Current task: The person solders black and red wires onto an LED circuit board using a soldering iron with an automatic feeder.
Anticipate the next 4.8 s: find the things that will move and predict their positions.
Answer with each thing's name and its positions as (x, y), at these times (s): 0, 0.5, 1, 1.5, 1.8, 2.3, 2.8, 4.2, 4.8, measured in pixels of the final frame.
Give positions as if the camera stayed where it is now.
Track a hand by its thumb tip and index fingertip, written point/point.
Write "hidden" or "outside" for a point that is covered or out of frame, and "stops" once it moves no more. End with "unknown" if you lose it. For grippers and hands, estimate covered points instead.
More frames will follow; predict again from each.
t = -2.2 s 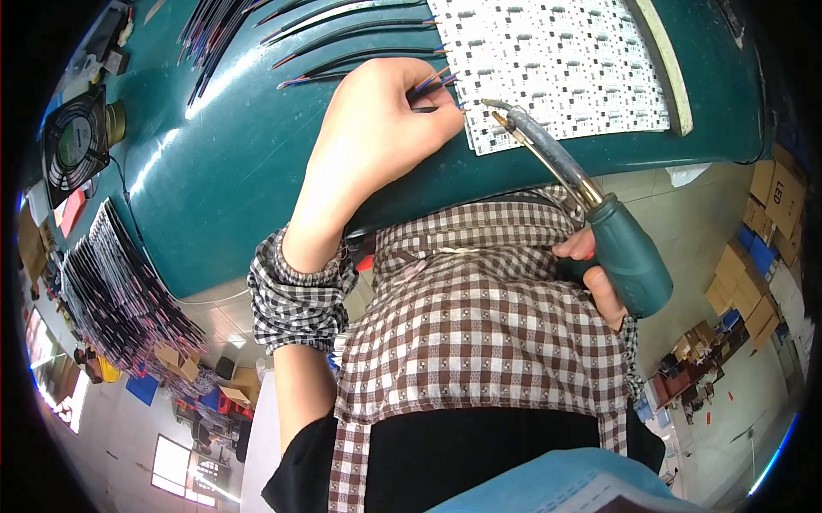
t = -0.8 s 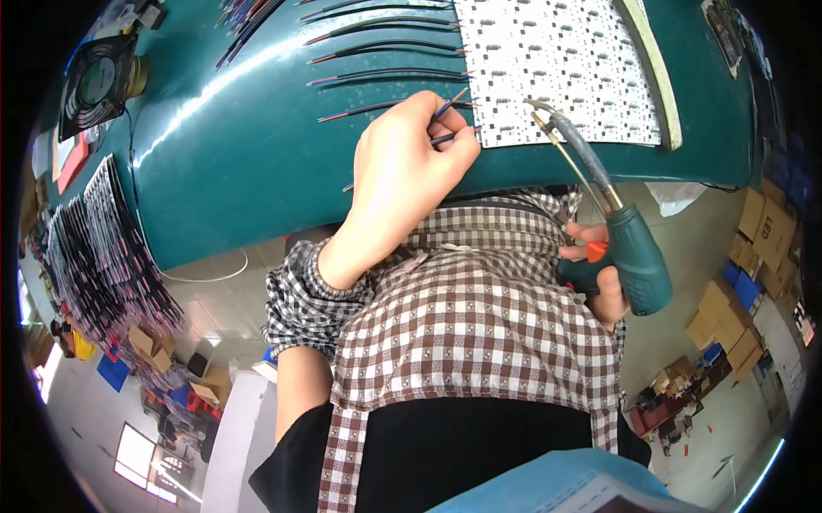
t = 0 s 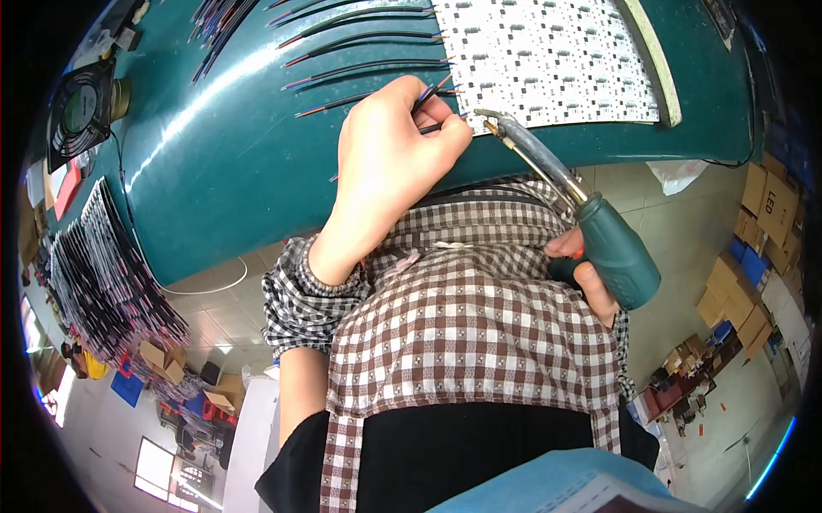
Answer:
green soldering gun with feeder: (595, 215) (588, 213) (595, 218) (595, 222) (591, 219) (597, 224) (639, 205) (731, 145) (732, 146)
black wire with red and blue tips: (425, 131) (425, 131) (425, 131) (422, 128) (423, 126) (424, 128) (372, 256) stops
left hand: (447, 124)/(431, 124) (449, 126)/(432, 122) (448, 125)/(432, 121) (442, 126)/(429, 120) (442, 124)/(428, 119) (442, 124)/(428, 118) (425, 99)/(424, 100) outside unknown
right hand: (576, 271)/(564, 241) (574, 263)/(563, 239) (583, 267)/(565, 227) (583, 274)/(564, 238) (561, 280)/(578, 207) (574, 276)/(569, 228) (628, 264)/(606, 212) (740, 202)/(702, 121) (749, 200)/(699, 120)

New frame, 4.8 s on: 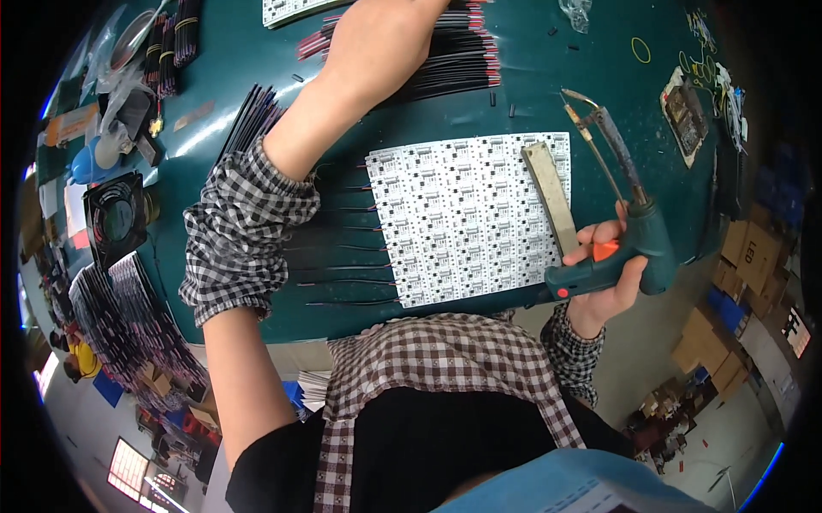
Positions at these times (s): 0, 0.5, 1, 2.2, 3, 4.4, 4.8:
green soldering gun with feeder: (641, 221) (738, 329) (739, 408) (563, 233) (525, 250) (514, 256) (524, 255)
bunch of black wires with red and white tips: (417, 23) (342, 139) (319, 143) (346, 179) (387, 159) stops
left hand: (433, 11)/outside (354, 148)/(362, 135) (318, 82)/(336, 81) (382, 183)/(376, 183) (404, 170)/(389, 175) stops
right hand: (649, 263)/(617, 200) (741, 345)/(741, 304) (749, 423)/(759, 388) (561, 277)/(543, 232) (504, 299)/(499, 265) (483, 300)/(506, 249) (489, 305)/(515, 248)

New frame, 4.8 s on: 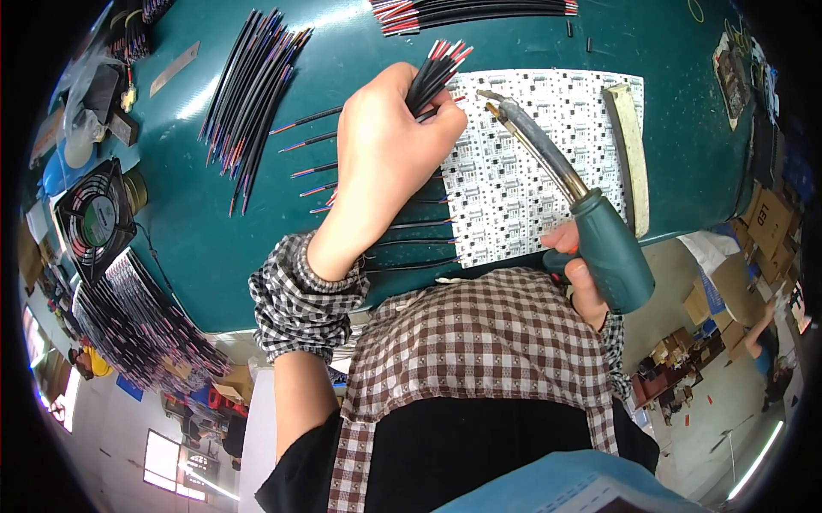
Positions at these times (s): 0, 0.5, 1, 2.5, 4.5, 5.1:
green soldering gun with feeder: (592, 210) (586, 205) (582, 202) (599, 197) (577, 189) (599, 193)
right hand: (550, 269)/(580, 201) (548, 262)/(575, 194) (546, 257)/(569, 195) (576, 255)/(561, 219) (546, 247)/(548, 221) (577, 247)/(561, 211)

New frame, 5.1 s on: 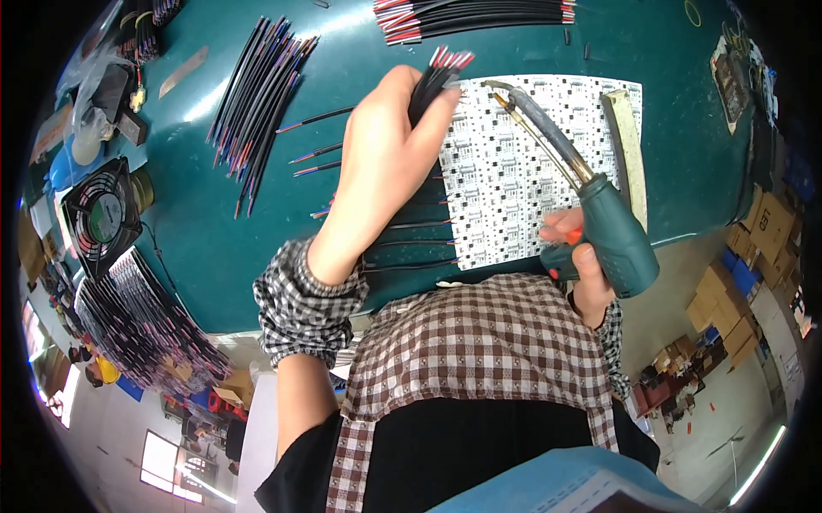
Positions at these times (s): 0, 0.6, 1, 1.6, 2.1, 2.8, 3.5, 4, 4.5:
green soldering gun with feeder: (598, 196) (618, 211) (616, 212) (610, 218) (587, 228) (577, 224) (588, 224) (580, 221) (574, 223)
bunch of black wires with red and white tips: (428, 94) (354, 122) (389, 133) (428, 125) (433, 125) (434, 125) (434, 125) (434, 127) (433, 133)
left hand: (448, 99)/(424, 104) (388, 136)/(380, 125) (437, 136)/(427, 127) (445, 134)/(424, 135) (454, 137)/(433, 132) (452, 137)/(430, 137) stops
right hand: (576, 248)/(561, 214) (601, 258)/(581, 213) (600, 263)/(583, 212) (593, 269)/(578, 220) (568, 279)/(556, 249) (546, 273)/(550, 247) (558, 282)/(558, 241) (561, 272)/(550, 243) (541, 274)/(551, 237)

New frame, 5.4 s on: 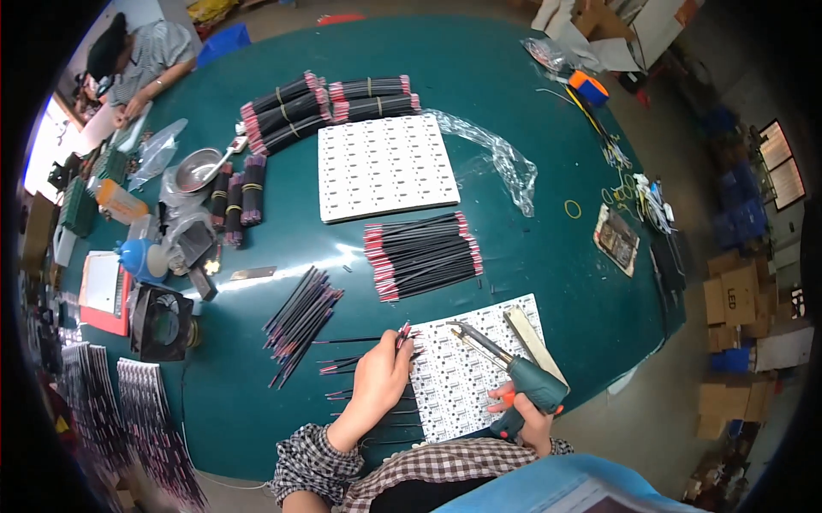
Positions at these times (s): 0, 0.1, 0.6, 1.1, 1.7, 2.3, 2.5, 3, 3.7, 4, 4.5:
green soldering gun with feeder: (519, 369) (520, 366) (526, 369) (521, 380) (518, 380) (511, 381) (516, 377) (530, 367) (537, 378) (536, 384) (523, 396)
bunch of black wires with red and white tips: (401, 340) (404, 337) (404, 332) (413, 338) (408, 339) (407, 339) (408, 339) (338, 340) (358, 373) (408, 349) (410, 351)
left hand: (410, 342)/(399, 349) (410, 342)/(401, 350) (415, 337)/(403, 339) (418, 344)/(406, 342) (420, 342)/(407, 343) (419, 342)/(406, 344) (420, 342)/(406, 344) (353, 335)/(356, 328) (387, 367)/(384, 361) (420, 353)/(410, 354) (423, 358)/(413, 357)
right hand: (513, 396)/(508, 373) (514, 394)/(508, 370) (520, 401)/(509, 378) (505, 419)/(505, 388) (501, 420)/(504, 391) (498, 418)/(500, 399) (507, 408)/(500, 395) (521, 401)/(510, 388) (527, 409)/(519, 387) (525, 417)/(514, 395) (515, 429)/(505, 416)

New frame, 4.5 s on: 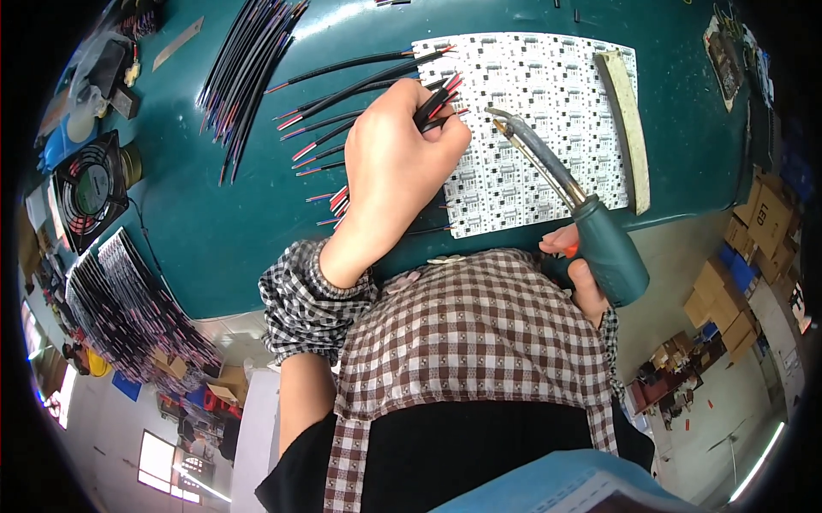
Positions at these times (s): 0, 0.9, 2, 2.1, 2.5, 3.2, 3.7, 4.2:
right hand: (574, 268)/(558, 234) (550, 263)/(558, 219) (554, 263)/(575, 199) (551, 268)/(574, 203) (547, 264)/(569, 203) (548, 267)/(570, 200) (573, 260)/(559, 220) (565, 255)/(552, 219)

